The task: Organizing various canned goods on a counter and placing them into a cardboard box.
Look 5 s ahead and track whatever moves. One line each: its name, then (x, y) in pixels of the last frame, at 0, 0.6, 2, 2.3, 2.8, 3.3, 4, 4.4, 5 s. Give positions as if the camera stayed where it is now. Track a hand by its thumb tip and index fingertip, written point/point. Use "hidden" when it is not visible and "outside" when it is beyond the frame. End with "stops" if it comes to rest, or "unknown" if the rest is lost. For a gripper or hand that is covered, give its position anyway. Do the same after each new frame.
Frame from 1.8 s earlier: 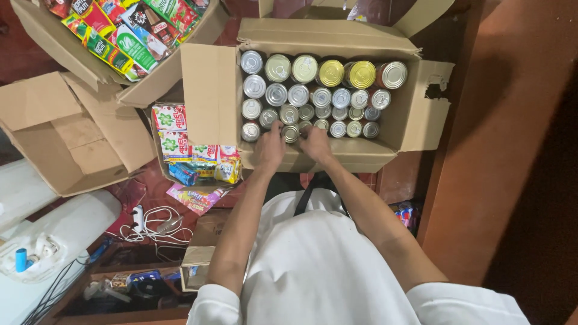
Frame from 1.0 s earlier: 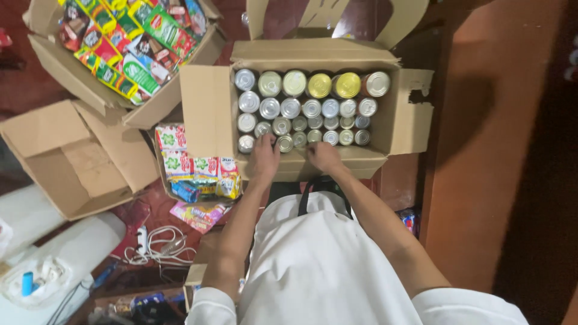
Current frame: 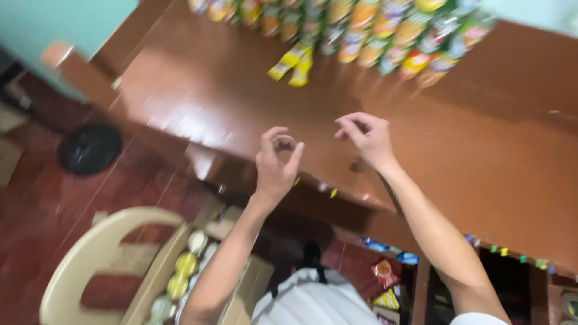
green 555 sardine can: (473, 32) (473, 32) (467, 54) (424, 63) (282, 139) (142, 272) (176, 318) outside outside
left hand: (300, 145)/(285, 132) (440, 83)/(444, 64) (458, 61)/(452, 37) (429, 66)/(411, 42) (274, 146)/(259, 114) (146, 278)/(127, 263) outside outside outside
right hand: (344, 121)/(339, 122) (461, 59)/(475, 58) (446, 81)/(464, 68) (414, 91)/(425, 72) (303, 132)/(289, 96) (153, 281)/(132, 256) (187, 323)/(177, 307) outside outside

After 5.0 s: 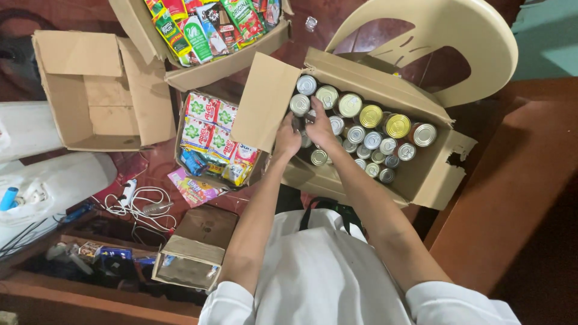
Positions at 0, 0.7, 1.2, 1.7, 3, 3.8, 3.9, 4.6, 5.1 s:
yellow-orange can with blue logo: outside outside outside outside outside outside outside (443, 154) (335, 125)
left hand: (294, 127)/(290, 111) (401, 146)/(394, 145) outside outside outside outside outside (443, 154)/(419, 106) (317, 119)/(320, 118)
right hand: (310, 124)/(312, 96) (398, 166)/(399, 148) outside outside outside outside outside (425, 173)/(474, 145) (336, 139)/(349, 114)

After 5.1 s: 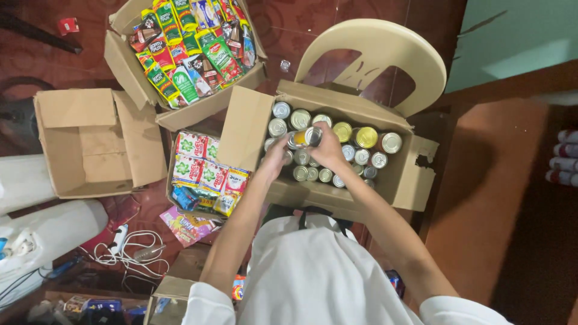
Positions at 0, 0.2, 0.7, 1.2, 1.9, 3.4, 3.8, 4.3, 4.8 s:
yellow-orange can with blue logo: (305, 138) (297, 138) (294, 137) (299, 142) stops
left hand: (288, 134)/(293, 134) (282, 141)/(285, 140) (281, 142)/(279, 140) (296, 141)/(293, 132) (566, 285)/outside outside outside outside outside
right hand: (306, 148)/(314, 126) (296, 145)/(304, 125) (291, 142)/(301, 117) (336, 163)/(339, 156) (569, 299)/outside outside outside outside outside

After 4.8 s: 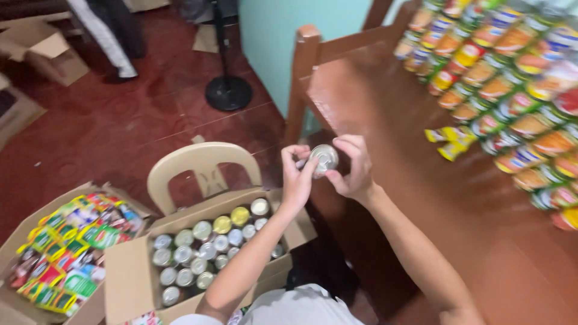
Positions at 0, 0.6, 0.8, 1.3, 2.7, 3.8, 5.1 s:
green can with red 555 logo: (323, 160) (209, 217) (200, 230) (212, 249) (238, 260) (225, 266) (227, 268)
left hand: (316, 161)/(304, 152) (210, 221)/(195, 212) (201, 235)/(186, 226) (211, 251)/(198, 238) (242, 281)/(234, 265) (233, 288)/(228, 284) (232, 286)/(227, 280)
right hand: (325, 172)/(340, 143) (204, 233)/(200, 210) (198, 247)/(191, 222) (204, 264)/(200, 239) (232, 271)/(234, 251) (224, 269)/(219, 252) (222, 267)/(227, 250)

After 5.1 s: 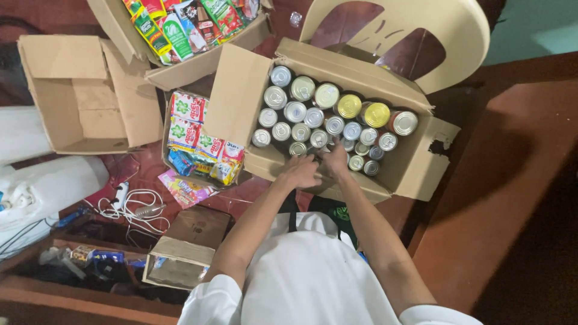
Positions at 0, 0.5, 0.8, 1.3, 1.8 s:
left hand: (320, 183)/(315, 168) (370, 179)/(370, 164) (528, 236)/(548, 203) outside outside
right hand: (317, 150)/(331, 135) (365, 162)/(366, 155) (529, 212)/(534, 194) outside outside

